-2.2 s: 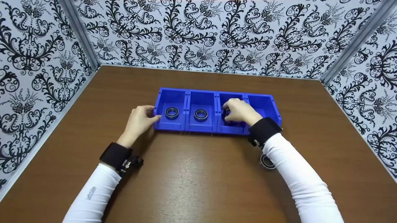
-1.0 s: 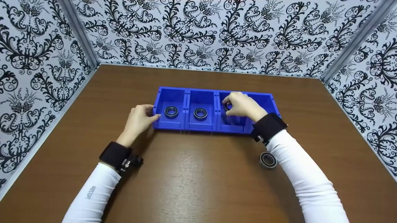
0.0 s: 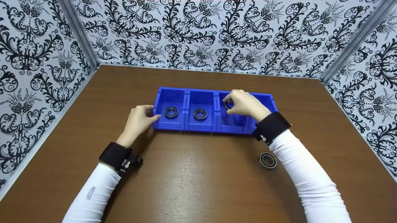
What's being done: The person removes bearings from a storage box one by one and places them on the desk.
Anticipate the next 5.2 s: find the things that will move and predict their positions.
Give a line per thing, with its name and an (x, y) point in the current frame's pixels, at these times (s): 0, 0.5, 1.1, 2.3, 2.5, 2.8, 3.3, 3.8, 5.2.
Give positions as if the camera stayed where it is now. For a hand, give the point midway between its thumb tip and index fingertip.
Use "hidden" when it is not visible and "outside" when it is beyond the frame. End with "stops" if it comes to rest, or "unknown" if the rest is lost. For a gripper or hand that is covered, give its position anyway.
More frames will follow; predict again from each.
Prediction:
black and silver ball bearing: (231, 105) (232, 105) (233, 107) (234, 113) (234, 115) (235, 118) (235, 123) (237, 128) (236, 142)
right hand: (228, 108) (228, 108) (229, 109) (231, 118) (231, 120) (232, 123) (233, 127) (233, 132) (234, 147)

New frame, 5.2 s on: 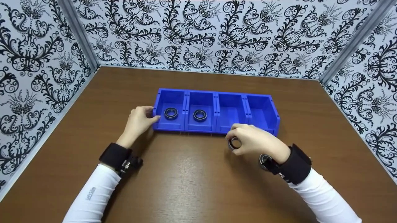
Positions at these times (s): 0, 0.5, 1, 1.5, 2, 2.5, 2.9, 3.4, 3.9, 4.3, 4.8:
black and silver ball bearing: (235, 143) (235, 149) (234, 155) (233, 159) stops
right hand: (233, 148) (234, 155) (233, 160) (230, 164) (229, 166) (229, 166) (229, 166) (229, 166) (228, 165) (227, 163) (231, 153)

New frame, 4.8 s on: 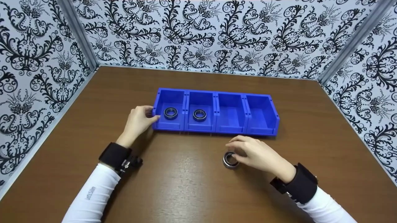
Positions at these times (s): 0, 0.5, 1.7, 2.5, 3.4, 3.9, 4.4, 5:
right hand: (231, 152) (242, 140) (273, 121) (278, 120) (275, 119) stops

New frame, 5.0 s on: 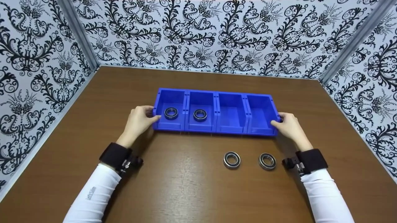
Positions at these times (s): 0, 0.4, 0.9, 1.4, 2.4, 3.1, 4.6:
left hand: (158, 114) (158, 114) (159, 114) (158, 114) (157, 115) (167, 114) (194, 114)

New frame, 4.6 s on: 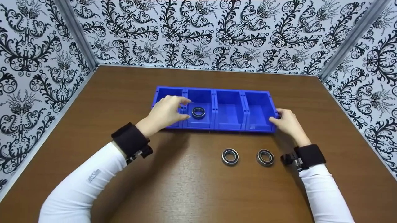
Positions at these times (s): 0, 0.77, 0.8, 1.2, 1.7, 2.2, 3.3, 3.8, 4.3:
left hand: (191, 111) (200, 109) (200, 109) (204, 107) (205, 108) (207, 110) (204, 115) stops

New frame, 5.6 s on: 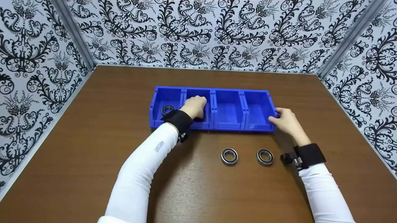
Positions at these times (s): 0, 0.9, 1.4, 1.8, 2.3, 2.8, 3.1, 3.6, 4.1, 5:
black and silver ball bearing: (200, 113) (200, 111) (201, 108) (202, 105) (203, 102) (204, 99) stops

